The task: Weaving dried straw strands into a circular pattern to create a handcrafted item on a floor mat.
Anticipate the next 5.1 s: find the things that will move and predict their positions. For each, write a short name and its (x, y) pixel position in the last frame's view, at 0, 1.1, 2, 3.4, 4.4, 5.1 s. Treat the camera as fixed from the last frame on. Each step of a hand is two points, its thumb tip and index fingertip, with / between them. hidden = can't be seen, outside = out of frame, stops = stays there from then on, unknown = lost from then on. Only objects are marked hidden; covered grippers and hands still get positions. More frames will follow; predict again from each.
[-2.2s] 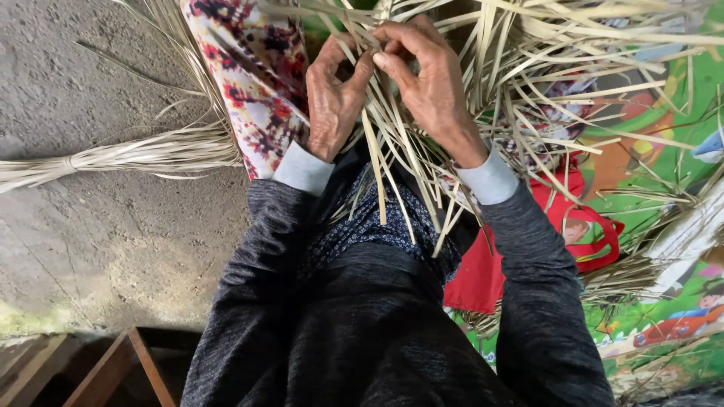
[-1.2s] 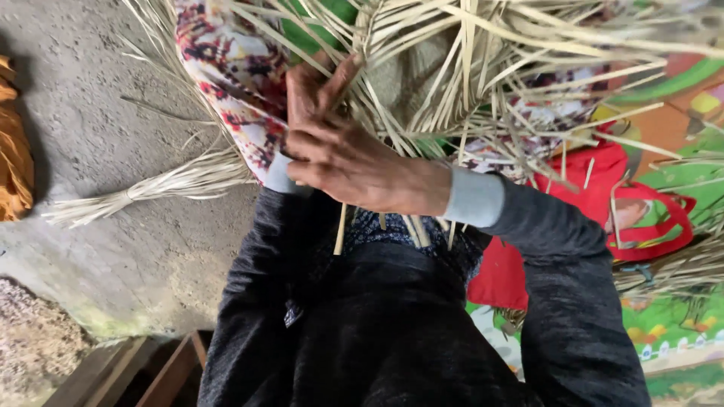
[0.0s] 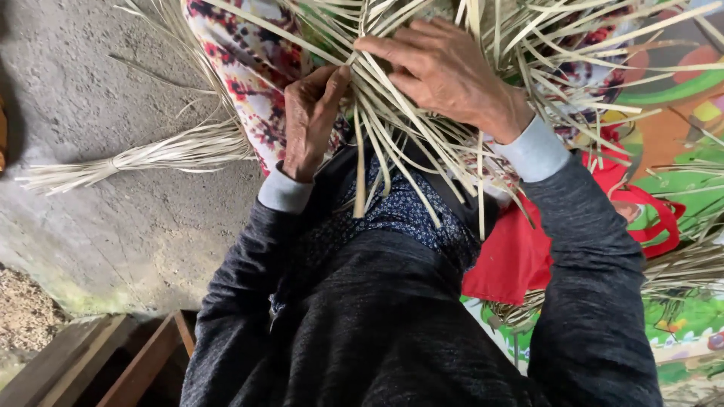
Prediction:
left hand: (346, 75)/(355, 88) (351, 74)/(358, 72) (346, 65)/(349, 65) (347, 57)/(352, 48) (353, 57)/(347, 65) (371, 52)/(351, 70)
right hand: (389, 64)/(361, 40) (355, 50)/(361, 50) (357, 44)/(353, 50) (345, 32)/(336, 14) (344, 19)/(350, 12) (335, 17)/(338, 16)

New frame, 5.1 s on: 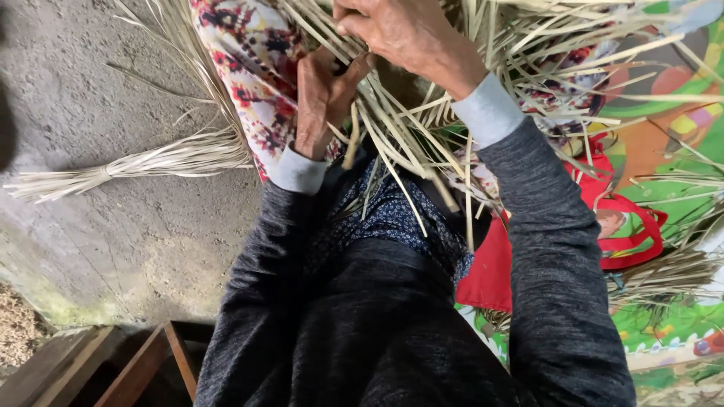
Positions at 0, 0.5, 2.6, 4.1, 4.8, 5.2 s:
partly woven straw basket: (419, 57) (421, 48) (428, 49) (424, 49) (428, 27) (433, 22)
left hand: (373, 60)/(352, 76) (340, 58)/(338, 55) (385, 49)/(367, 15) (363, 43)/(363, 48) (369, 35)/(349, 12) (366, 41)/(346, 35)
right hand: (339, 25)/(342, 25) (379, 100)/(379, 97) outside (384, 94)/(380, 78) (385, 4)/(369, 7) (387, 6)/(371, 10)

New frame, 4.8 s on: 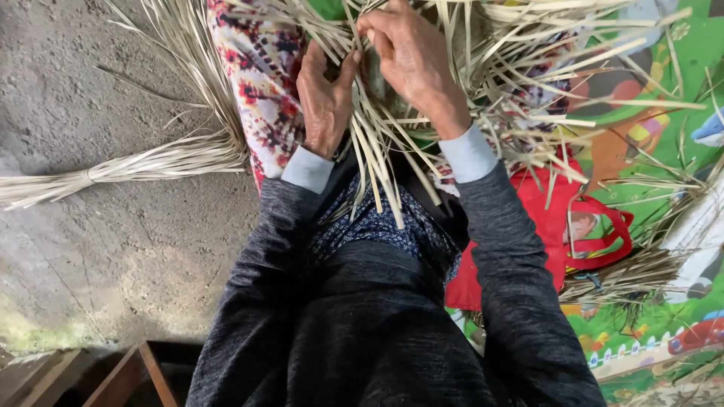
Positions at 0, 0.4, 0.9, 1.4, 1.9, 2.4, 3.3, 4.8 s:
partly woven straw basket: (414, 51) (417, 47) (417, 46) (418, 58) (421, 46) (438, 40) (441, 41) (433, 32)
left hand: (361, 56)/(344, 36) (358, 62)/(340, 56) (366, 66)/(323, 29) (374, 59)/(350, 70) (375, 49)/(356, 47) (370, 53)/(362, 47) (373, 43)/(355, 40) (387, 6)/outside
right hand: (375, 30)/(361, 33) (377, 33)/(362, 35) (378, 38)/(373, 42) unknown

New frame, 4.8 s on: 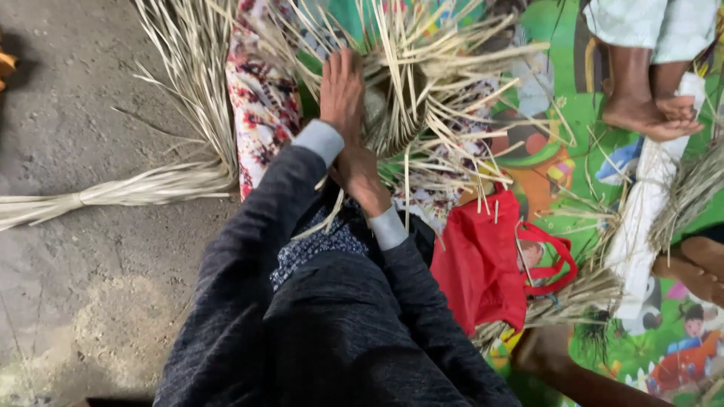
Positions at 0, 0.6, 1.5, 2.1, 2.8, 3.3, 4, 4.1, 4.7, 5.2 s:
partly woven straw basket: (382, 99) (386, 96) (370, 93) (380, 82) (376, 90) (379, 90) (376, 86) (374, 86) (379, 77) (376, 82)
left hand: (349, 85)/(352, 54) (344, 71)/(351, 35) (279, 6)/(292, 8) (343, 56)/(342, 35) (342, 54)/(341, 33) (343, 52)/(340, 35) (346, 50)/(339, 30) (346, 48)/(340, 31) (358, 55)/(352, 12) (348, 50)/(347, 32)
right hand: (330, 164)/(340, 126) (351, 119)/(369, 95) (356, 112)/(365, 90) (336, 121)/(342, 93) (337, 122)/(343, 98) (337, 124)/(342, 99) (336, 125)/(344, 98) (336, 124)/(345, 97) (343, 122)/(345, 91) (332, 125)/(338, 92)

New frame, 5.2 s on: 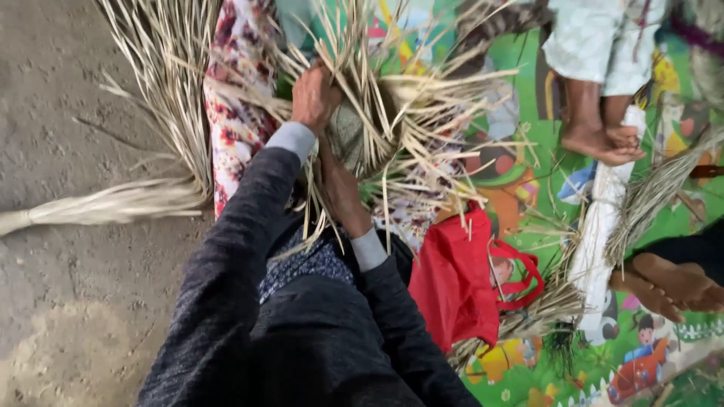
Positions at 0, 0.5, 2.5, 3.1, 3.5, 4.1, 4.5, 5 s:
partly woven straw basket: (356, 127) (353, 132) (363, 145) (362, 151) (365, 161) (365, 173) (367, 162) (392, 150)
left hand: (330, 97)/(329, 82) (318, 87)/(300, 46) (369, 202)/(364, 173) (374, 206)/(376, 198) (389, 230)/(385, 205) (371, 233)/(382, 215) (365, 213)/(381, 209) (391, 122)/(408, 103)
right hand: (316, 164)/(321, 135) (314, 165)/(321, 136) (380, 177)/(385, 172) (393, 250)/(394, 238) (422, 271)/(413, 258) (367, 169)/(374, 135) (367, 148)/(384, 113) (404, 149)/(411, 122)

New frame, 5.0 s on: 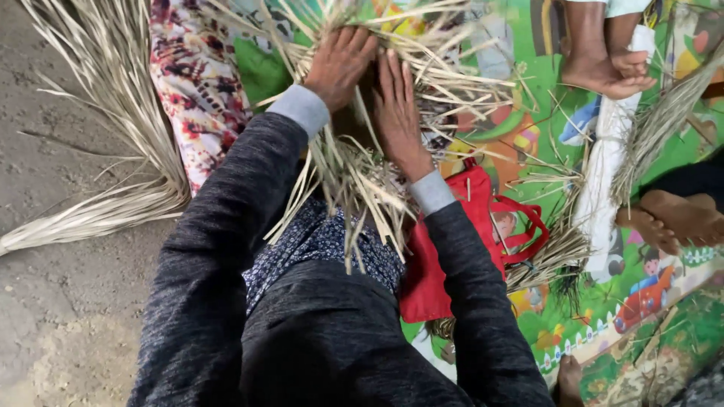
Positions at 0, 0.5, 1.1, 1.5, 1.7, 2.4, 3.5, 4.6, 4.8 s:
partly woven straw basket: (360, 96) (359, 91) (356, 101) (360, 89) (355, 94) (346, 130) (354, 115) (344, 121) (348, 127)
left hand: (353, 63)/(369, 35) (331, 40)/(341, 3) (321, 51)/(373, 3) (420, 160)/(404, 121) (454, 183)/(429, 192) (317, 147)/(296, 142) (313, 120)/(303, 122) (312, 117)/(306, 112) (317, 123)/(314, 124)
right hand: (373, 93)/(375, 60) (380, 106)/(415, 73) (440, 138)/(462, 114) (510, 108)/(500, 85) (445, 111)/(424, 93) (330, 203)/(339, 179) (340, 156)/(331, 149) (328, 134)/(325, 135) (276, 186)/(273, 186)

